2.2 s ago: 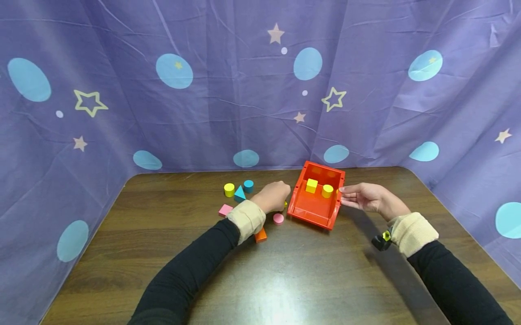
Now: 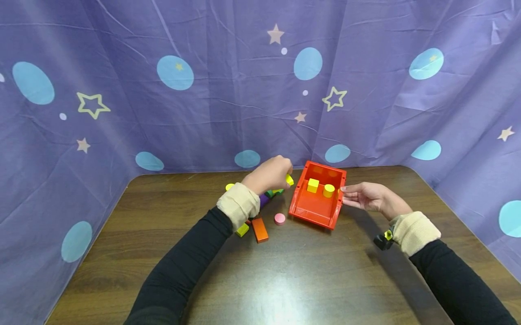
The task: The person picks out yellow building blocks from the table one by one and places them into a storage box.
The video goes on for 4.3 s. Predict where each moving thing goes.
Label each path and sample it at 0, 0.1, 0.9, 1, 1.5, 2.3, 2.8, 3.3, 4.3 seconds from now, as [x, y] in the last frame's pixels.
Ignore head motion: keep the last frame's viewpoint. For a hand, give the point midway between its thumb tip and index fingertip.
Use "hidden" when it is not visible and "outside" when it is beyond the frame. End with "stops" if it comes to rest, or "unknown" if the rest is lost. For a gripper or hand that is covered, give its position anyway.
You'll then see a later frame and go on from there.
long yellow rectangular block: [287, 181] [287, 181] [292, 179] [293, 179] [302, 177] [319, 178] [326, 178] [330, 181] [329, 193]
left hand: [279, 182] [280, 181] [284, 177] [285, 177] [295, 176] [312, 177] [323, 179] [323, 182] [323, 187]

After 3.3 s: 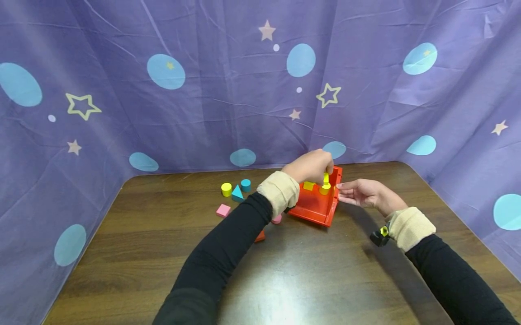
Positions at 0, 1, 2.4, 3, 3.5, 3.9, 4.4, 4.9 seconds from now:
long yellow rectangular block: [325, 179] [326, 190] [328, 193] [328, 195] [326, 197] [326, 197] [327, 197] [320, 196]
left hand: [319, 180] [318, 185] [320, 191] [320, 193] stops

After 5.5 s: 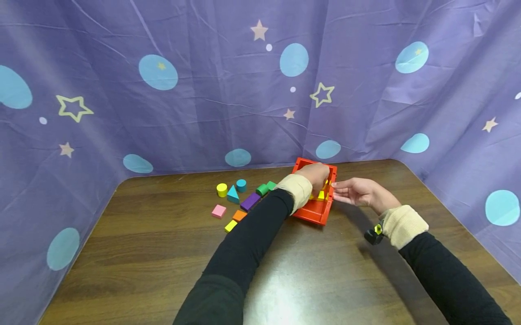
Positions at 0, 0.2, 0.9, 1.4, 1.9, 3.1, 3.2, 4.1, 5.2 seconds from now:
left hand: [312, 192] [312, 190] [306, 179] [286, 176] [261, 183] [226, 223] [226, 224] [227, 231] [225, 232]

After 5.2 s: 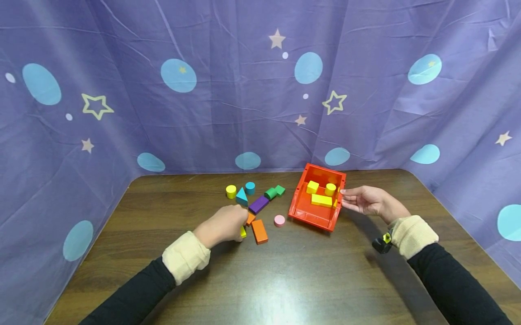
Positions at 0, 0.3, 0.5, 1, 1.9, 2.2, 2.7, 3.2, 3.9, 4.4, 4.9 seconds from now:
flat yellow square block: [243, 233] [242, 233] [242, 232] [238, 229] [245, 205] [253, 199] [272, 191] [292, 187] [316, 190] [324, 192] [326, 191]
left hand: [234, 232] [233, 232] [233, 231] [229, 228] [238, 209] [246, 202] [267, 193] [285, 190] [308, 190] [316, 192] [317, 191]

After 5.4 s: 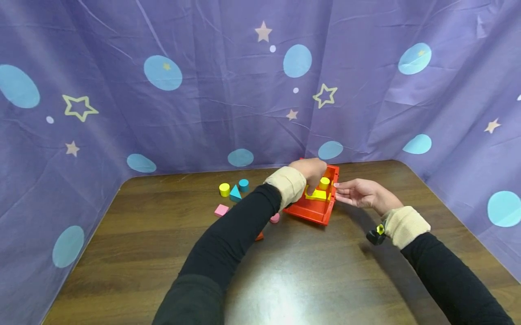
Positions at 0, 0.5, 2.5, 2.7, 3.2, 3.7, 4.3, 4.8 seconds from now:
left hand: [307, 189] [310, 192] [313, 201] [313, 200] [315, 197] stops

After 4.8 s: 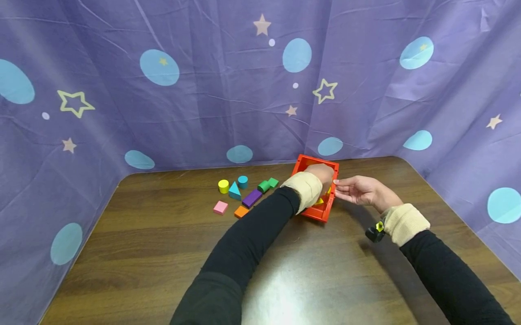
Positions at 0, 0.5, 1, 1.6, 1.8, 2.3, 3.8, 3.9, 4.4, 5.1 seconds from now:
left hand: [314, 191] [312, 188] [311, 184] [308, 176] [306, 170] [296, 166] [258, 162] [254, 163] [239, 166] [224, 178]

